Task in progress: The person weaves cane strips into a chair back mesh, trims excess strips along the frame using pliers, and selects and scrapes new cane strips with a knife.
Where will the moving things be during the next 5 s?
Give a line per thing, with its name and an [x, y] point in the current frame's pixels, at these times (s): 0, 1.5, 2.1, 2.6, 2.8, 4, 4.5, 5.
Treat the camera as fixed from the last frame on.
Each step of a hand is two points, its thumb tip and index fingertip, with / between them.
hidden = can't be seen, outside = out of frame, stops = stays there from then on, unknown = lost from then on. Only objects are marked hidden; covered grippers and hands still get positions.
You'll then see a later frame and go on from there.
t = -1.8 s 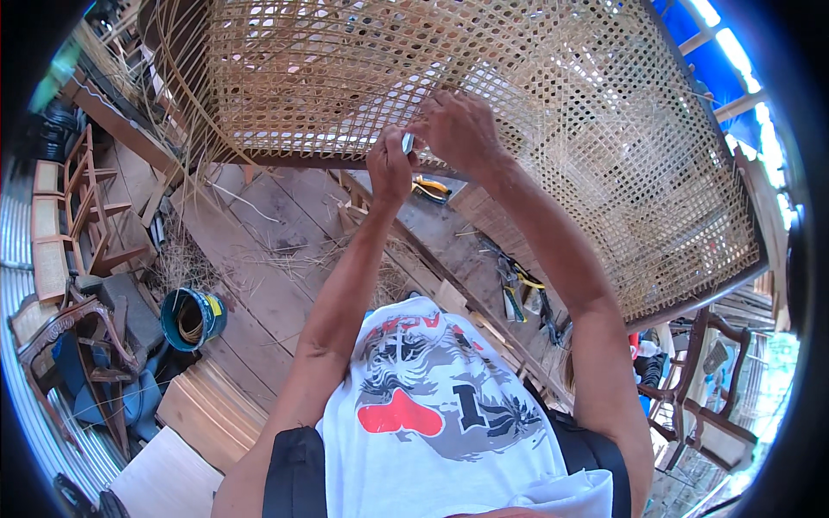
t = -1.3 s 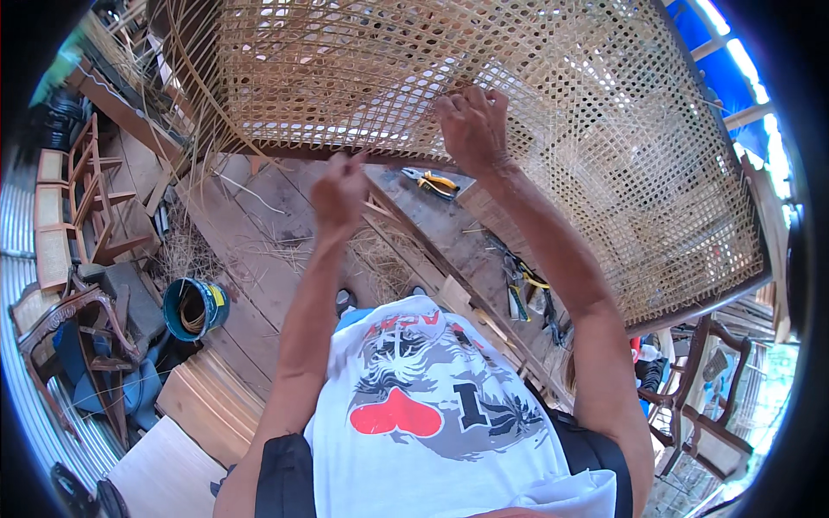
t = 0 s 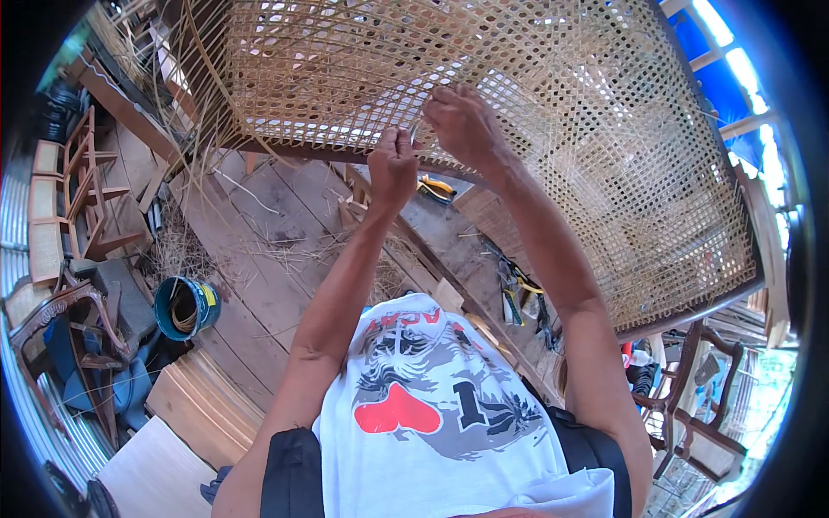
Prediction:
thin cane weaving strand: [416, 127] [396, 121] [338, 173] [372, 142] [376, 134] [328, 156] [357, 145] [352, 143]
left hand: [382, 133]/[383, 139] [365, 138]/[361, 145] [305, 184]/[294, 199] [328, 159]/[329, 168] [344, 146]/[341, 154] [303, 176]/[298, 186] [325, 157]/[323, 164] [321, 144]/[329, 162]
right hand: [401, 119]/[406, 114] [387, 122]/[388, 124] [370, 137]/[373, 130] [367, 132]/[371, 132] [366, 127]/[369, 128] [327, 160]/[332, 156] [348, 142]/[350, 139] [341, 147]/[340, 146]

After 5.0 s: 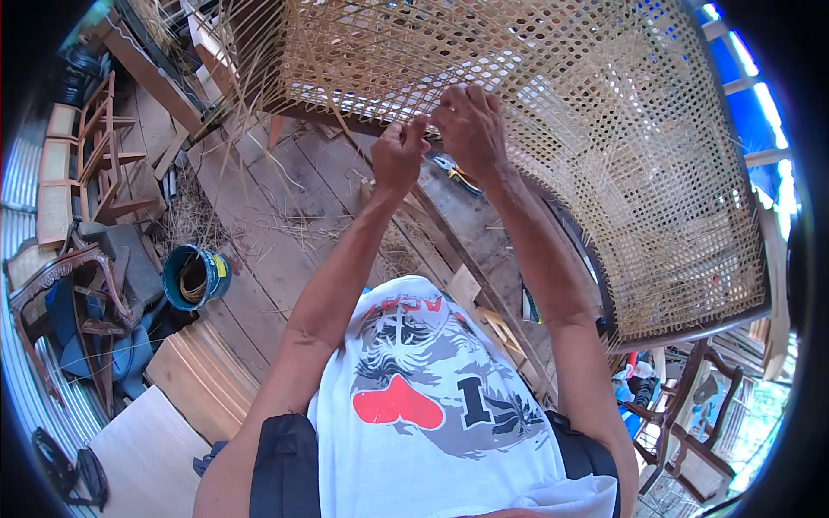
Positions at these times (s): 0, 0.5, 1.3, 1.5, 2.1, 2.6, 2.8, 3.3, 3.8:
small metal knife: hidden [338, 185] hidden hidden hidden [328, 184] [383, 148] [368, 163] [372, 130]
yellow and green handled snips: [545, 276] [545, 276] [545, 276] [545, 276] [545, 276] [545, 276] [545, 276] [545, 276] [557, 257]
thin cane weaving strand: [426, 123] [375, 156] [401, 126] [401, 130] [396, 128] hidden hidden hidden hidden
left hand: [394, 119]/[396, 139] [337, 171]/[325, 180] [373, 134]/[372, 141] [371, 135]/[368, 140] [369, 127]/[360, 141] [326, 167]/[307, 179] [379, 147]/[353, 154] [375, 139]/[366, 149] [374, 126]/[368, 135]
right hand: [416, 126]/[415, 124] [366, 147]/[368, 131] [386, 125]/[391, 120] [384, 127]/[388, 122] [378, 131]/[382, 127] [407, 190]/[418, 165] [417, 223]/[429, 203] [478, 267]/[502, 254] [515, 293]/[522, 269]

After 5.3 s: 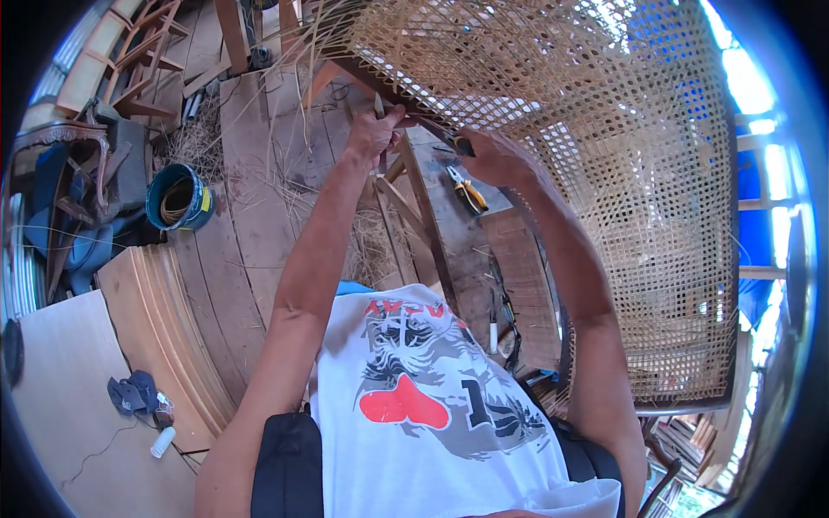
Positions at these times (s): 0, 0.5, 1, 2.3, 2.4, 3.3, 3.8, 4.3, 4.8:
small metal knife: [378, 107] [375, 101] [378, 102] [370, 100] [372, 101] [394, 139] [418, 131] [387, 113] [338, 124]
yellow and green handled snips: [453, 140] [465, 151] [470, 157] [441, 129] [442, 130] [472, 269] [477, 279] stops
thin cane weaving strand: [412, 119] [412, 115] [414, 116] [399, 107] [400, 108] [421, 116] [434, 121] [411, 103] [402, 80]
left hand: [383, 109]/[385, 116] [376, 103]/[377, 113] [377, 103]/[377, 114] [373, 102]/[376, 109] [375, 102]/[377, 110] [376, 137]/[375, 124] [407, 126]/[404, 114] [384, 102]/[387, 96] [335, 114]/[337, 121]
right hand: [445, 164]/[437, 144] [451, 169]/[439, 144] [450, 173]/[440, 149] [416, 147]/[413, 130] [417, 147]/[414, 130] [423, 254]/[430, 227] [439, 215]/[453, 196] [394, 105]/[397, 96] [387, 97]/[392, 96]

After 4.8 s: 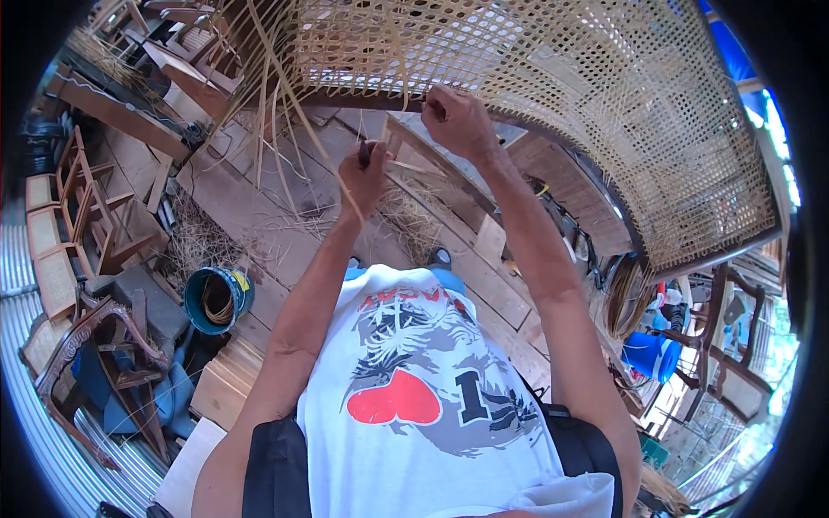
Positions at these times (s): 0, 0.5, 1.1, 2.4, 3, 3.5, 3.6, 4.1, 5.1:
small metal knife: [364, 154] [345, 151] [371, 120] [422, 128] [552, 146] [633, 172] [675, 152] [710, 131] [751, 106]
yellow and green handled snips: [538, 192] [538, 192] [538, 192] [538, 192] [538, 192] [538, 225] [553, 229] [680, 196] [710, 114]
thin cane weaving strand: [407, 85] [409, 66] [402, 97] hidden hidden hidden hidden hidden hidden
left hand: [357, 148]/[359, 151] [340, 146]/[341, 146] [387, 118]/[379, 114] [430, 99]/[402, 87] [418, 120]/[390, 111] [637, 175]/[627, 163] [680, 159]/[670, 144] [743, 108]/[735, 91] [743, 109]/[740, 104]
right hand: [404, 110]/[407, 106] [390, 107]/[394, 106] [413, 112]/[420, 111] [519, 259]/[518, 261] [517, 251]/[522, 219] [537, 216]/[536, 195] [552, 222]/[555, 200] [692, 199]/[684, 183] [729, 110]/[725, 108]

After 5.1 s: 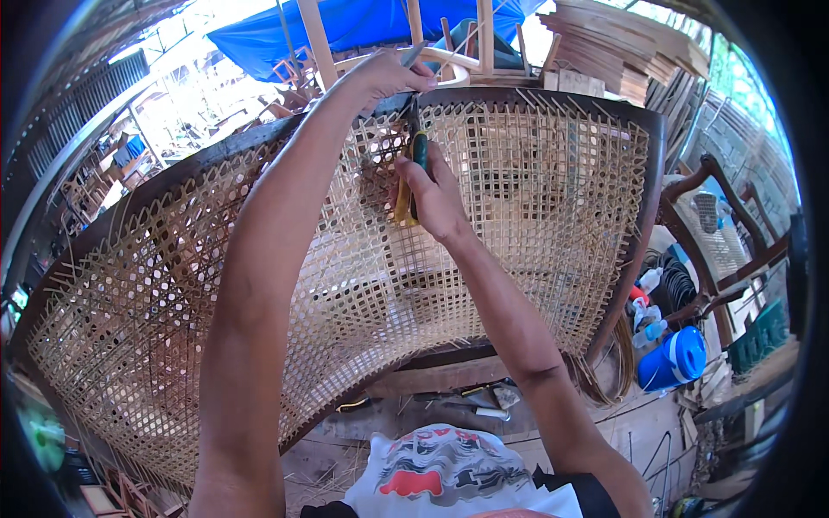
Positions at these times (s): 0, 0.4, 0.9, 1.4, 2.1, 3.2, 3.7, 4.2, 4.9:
small metal knife: [412, 56] [406, 54] [395, 152] [391, 142] hidden [413, 98] [412, 87] [406, 352] [318, 488]
yellow and green handled snips: [416, 158] [421, 166] [473, 410] [483, 394] stops
short cane strip: [417, 91] [422, 87] [442, 115] [440, 133] [431, 127] hidden hidden hidden [373, 464]
left hand: [410, 90]/[407, 85] [409, 83]/[404, 78] [409, 149]/[402, 157] [402, 150]/[380, 161] [399, 125]/[399, 109] [406, 113]/[402, 105] [402, 117]/[386, 88] [410, 343]/[384, 328] [306, 481]/[308, 477]
right hand: [373, 165]/[379, 159] [380, 198]/[386, 187] [451, 437]/[438, 409] [460, 152]/[447, 142] [423, 139]/[416, 119] [440, 79]/[439, 71] [442, 79]/[442, 78] [496, 103]/[489, 102] [400, 463]/[401, 466]

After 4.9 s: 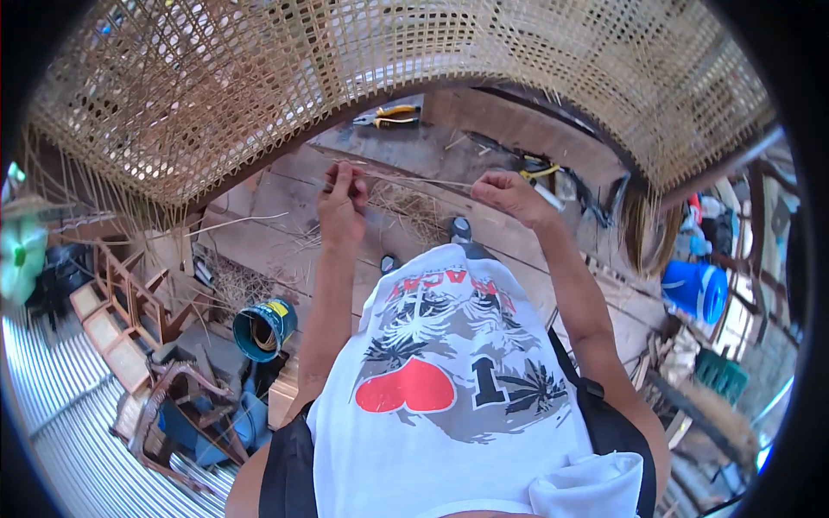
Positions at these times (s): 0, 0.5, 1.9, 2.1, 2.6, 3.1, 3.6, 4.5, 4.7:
small metal knife: [329, 185] [294, 214] [508, 256] [479, 249] [484, 229] [561, 255] [598, 157] [609, 149] [633, 194]
short cane strip: [414, 177] [407, 222] [594, 232] [559, 238] [542, 267] [596, 295] [674, 188] [679, 180] [675, 225]
left hand: [317, 169]/[322, 166] [295, 203]/[299, 198] [524, 246]/[518, 241] [490, 229]/[484, 225] [494, 217]/[490, 217] [566, 253]/[561, 253] [606, 154]/[597, 153] [609, 150]/[601, 151] [631, 190]/[625, 188]
right hand: [450, 189]/[447, 196] [456, 268]/[460, 271] [606, 254]/[600, 245] [568, 246]/[564, 242] [561, 289]/[566, 283] [597, 303]/[594, 301] [711, 201]/[713, 200] [709, 195]/[714, 197] [679, 222]/[686, 217]

